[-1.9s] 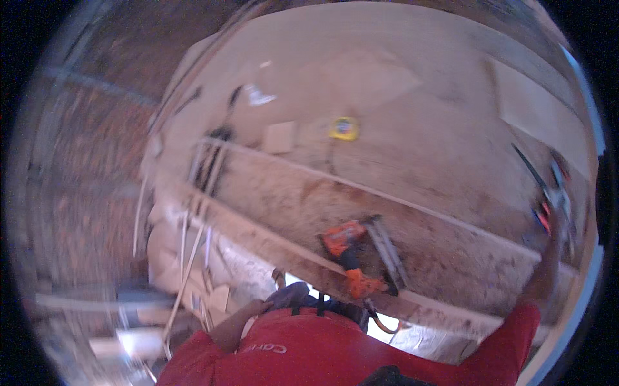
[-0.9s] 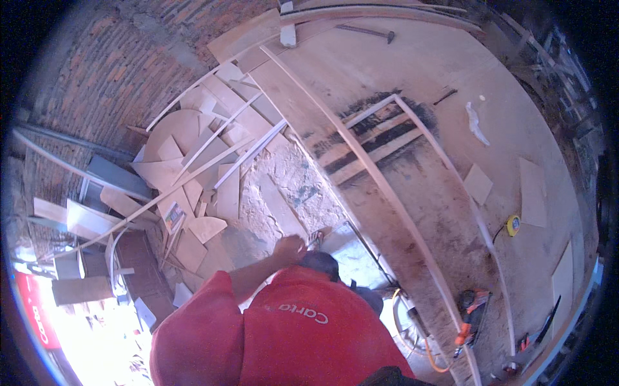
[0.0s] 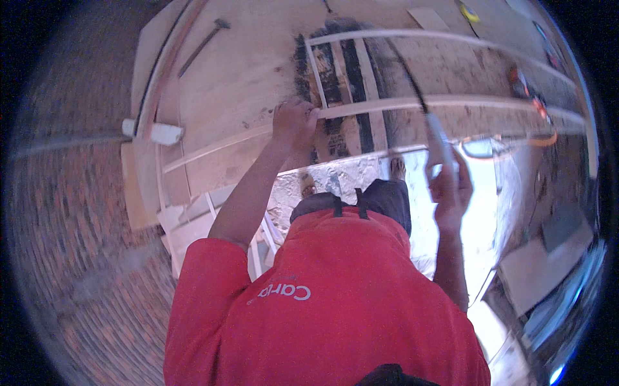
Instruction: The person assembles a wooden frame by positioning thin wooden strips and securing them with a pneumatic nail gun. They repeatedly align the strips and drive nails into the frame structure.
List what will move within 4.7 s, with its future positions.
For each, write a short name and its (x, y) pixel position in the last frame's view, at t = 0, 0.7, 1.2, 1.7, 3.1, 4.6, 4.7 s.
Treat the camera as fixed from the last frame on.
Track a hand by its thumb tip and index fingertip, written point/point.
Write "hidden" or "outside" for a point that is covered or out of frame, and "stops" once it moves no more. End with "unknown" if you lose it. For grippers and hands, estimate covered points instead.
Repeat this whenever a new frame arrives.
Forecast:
hand saw with white handle: (429, 118) (334, 171) (332, 169) (331, 151) (330, 139) stops
long rectangular wooden frame: (464, 101) (462, 99) (453, 97) (450, 99) (442, 101) (438, 105) (438, 105)
right hand: (445, 164)/(447, 147) (336, 210)/(345, 193) (338, 208)/(347, 192) (336, 189)/(345, 173) (336, 170)/(344, 157) stops

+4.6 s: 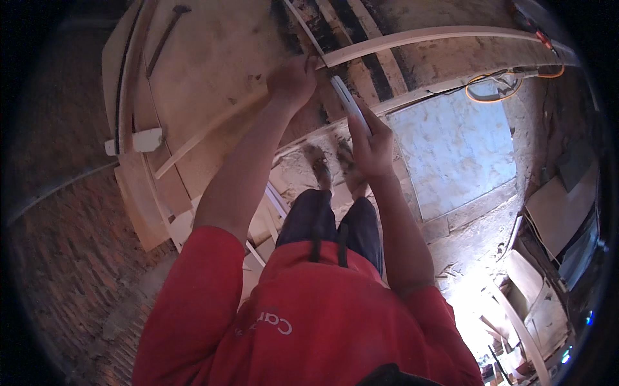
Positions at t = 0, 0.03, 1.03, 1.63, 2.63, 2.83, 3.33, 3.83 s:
hand saw with white handle: (338, 84) (336, 83) (337, 82) (349, 114) (351, 117) (345, 99) (348, 107) (352, 115)
right hand: (354, 119)/(355, 105) (354, 122)/(356, 108) (353, 120)/(358, 103) (365, 152)/(372, 132) (369, 155)/(372, 134) (367, 141)/(368, 122) (369, 151)/(371, 130) (372, 159)/(374, 138)

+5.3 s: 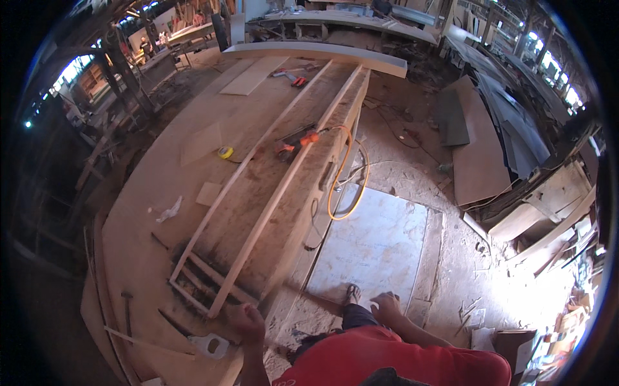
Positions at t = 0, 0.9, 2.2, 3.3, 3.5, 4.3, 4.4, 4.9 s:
long rectangular wooden frame: (280, 188) (280, 188) (317, 157) (241, 86) (201, 84) (226, 223) (222, 204) (249, 163)
orange pneumatic nail gun: (296, 143) (296, 143) (405, 110) (417, 126) (418, 126) (433, 136) (441, 136) (456, 145)
left hand: (251, 305)/(249, 305) (324, 216)/(320, 220) (310, 172)/(295, 168) (282, 104)/(269, 101) (286, 91)/(271, 87) (185, 99)/(176, 114) (186, 102)/(167, 114) (198, 129)/(168, 159)
right hand: (371, 306)/(370, 300) (324, 157)/(319, 147) (405, 125)/(407, 127) (415, 136)/(417, 139) (417, 136)/(419, 140) (434, 143)/(436, 146) (441, 142)/(444, 146) (452, 148)/(456, 153)

